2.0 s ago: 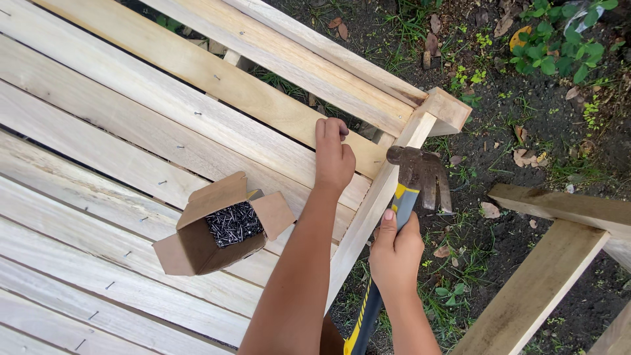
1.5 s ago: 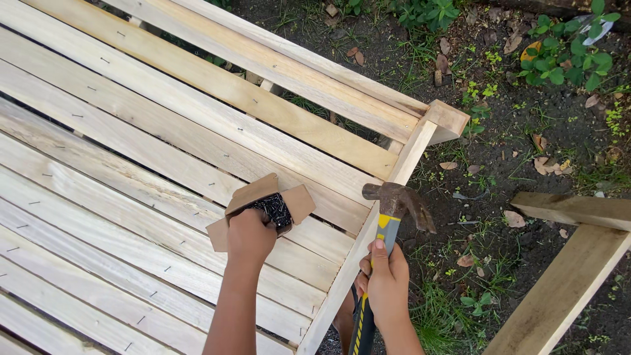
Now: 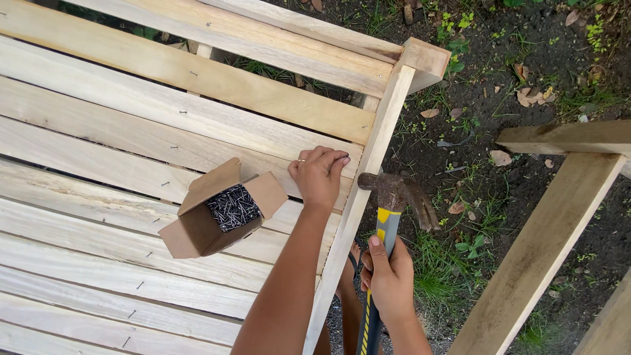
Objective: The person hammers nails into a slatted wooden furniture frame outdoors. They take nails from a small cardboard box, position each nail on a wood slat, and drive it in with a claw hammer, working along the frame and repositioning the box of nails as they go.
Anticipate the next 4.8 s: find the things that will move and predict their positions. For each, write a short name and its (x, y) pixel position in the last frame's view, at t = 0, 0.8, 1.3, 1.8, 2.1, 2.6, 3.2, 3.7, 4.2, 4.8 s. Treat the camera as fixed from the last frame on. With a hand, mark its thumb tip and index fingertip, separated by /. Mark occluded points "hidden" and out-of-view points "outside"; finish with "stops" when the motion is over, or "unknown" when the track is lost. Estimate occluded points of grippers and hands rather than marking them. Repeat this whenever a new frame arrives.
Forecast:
claw hammer with yellow and grey handle: (385, 233) (385, 228) (372, 211) (371, 198) (370, 194) (361, 205) (348, 239) (390, 238) (381, 249) (374, 249)
small metal nail: hidden hidden hidden hidden hidden hidden hidden (328, 204) (331, 192) (333, 190)
left hand: (346, 160)/(345, 159) (350, 165)/(351, 164) (348, 166)/(353, 162) (335, 191)/(332, 164) (334, 193)/(335, 162) (260, 196)/(255, 195) (247, 194)/(247, 192) (328, 207)/(328, 203) (330, 195)/(332, 189) (331, 190)/(330, 188)
right hand: (375, 236)/(371, 249) (380, 230)/(369, 238) (360, 210)/(363, 222) (364, 203)/(367, 213) (362, 200)/(365, 211) (352, 206)/(348, 223) (342, 241)/(335, 259) (387, 238)/(376, 254) (371, 249)/(367, 264) (363, 249)/(357, 259)

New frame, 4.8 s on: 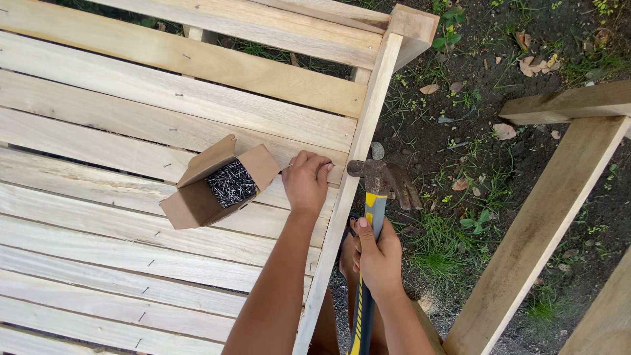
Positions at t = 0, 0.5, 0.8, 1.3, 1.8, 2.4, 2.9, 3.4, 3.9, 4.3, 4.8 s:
claw hammer with yellow and grey handle: (374, 218) (375, 218) (378, 218) (360, 212) (360, 206) (361, 198) (362, 199) (344, 217) (359, 210) (372, 208) (381, 225)
small cardboard box of nails: (223, 186) (223, 186) (223, 186) (223, 186) (223, 186) (223, 186) (223, 186) (223, 166) (213, 175) stops
left hand: (330, 165)/(329, 163) (334, 167)/(334, 166) (340, 170)/(341, 166) (335, 169)/(337, 163) (338, 167)/(339, 163) (315, 192)/(312, 168) (251, 175)/(250, 168) (245, 161)/(242, 159) (245, 172)/(237, 180) (312, 191)/(312, 184) (312, 191)/(311, 189)
right hand: (362, 219)/(357, 229) (363, 220)/(360, 232) (366, 222)/(363, 230) (353, 212)/(353, 225) (352, 209)/(353, 218) (354, 203)/(355, 211) (357, 199)/(351, 217) (339, 219)/(333, 237) (358, 210)/(352, 230) (369, 208)/(364, 225) (379, 224)/(368, 238)

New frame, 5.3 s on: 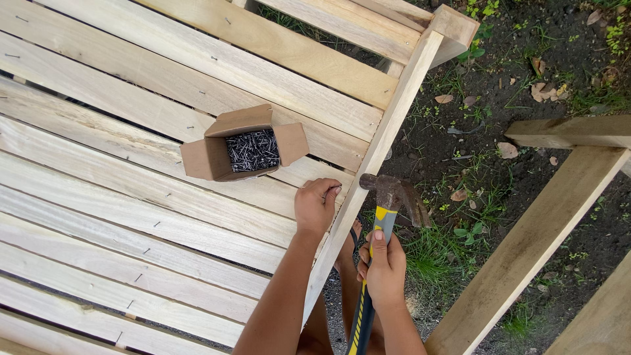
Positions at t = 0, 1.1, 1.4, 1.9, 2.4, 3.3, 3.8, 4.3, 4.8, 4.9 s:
claw hammer with yellow and grey handle: (382, 231) (375, 231) (370, 234) (357, 234) (355, 236) (358, 234) (369, 237) (367, 232) (371, 242) (370, 243)
left hand: (337, 187)/(337, 185) (343, 194)/(344, 188) (342, 194)/(343, 188) (342, 195)/(341, 186) (343, 195)/(343, 185) (321, 208)/(330, 180) (308, 192)/(315, 176) (268, 139)/(267, 134) (262, 141)/(255, 139) (265, 152)/(257, 152)
right hand: (380, 230)/(368, 242) (370, 232)/(362, 244) (365, 236)/(356, 242) (350, 235)/(350, 247) (349, 235)/(349, 245) (353, 234)/(356, 236) (363, 236)/(356, 245) (362, 232)/(354, 241) (366, 242)/(357, 250) (363, 242)/(356, 250)

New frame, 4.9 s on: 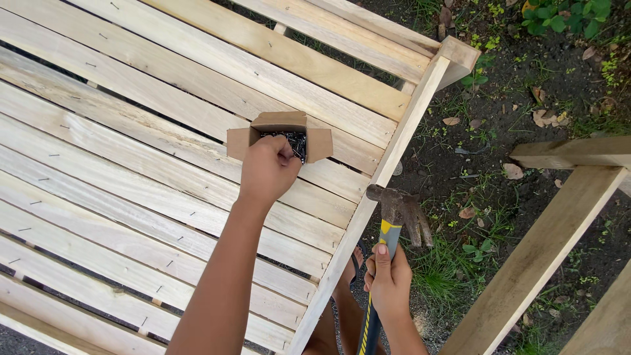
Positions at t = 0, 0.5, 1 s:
small metal nail: (296, 158) (350, 252) (345, 218)
left hand: (297, 157)/(291, 157) (346, 256)/(344, 250) (343, 221)/(341, 219)
right hand: (380, 243)/(373, 252) (355, 251)/(362, 255) (371, 254)/(374, 260)

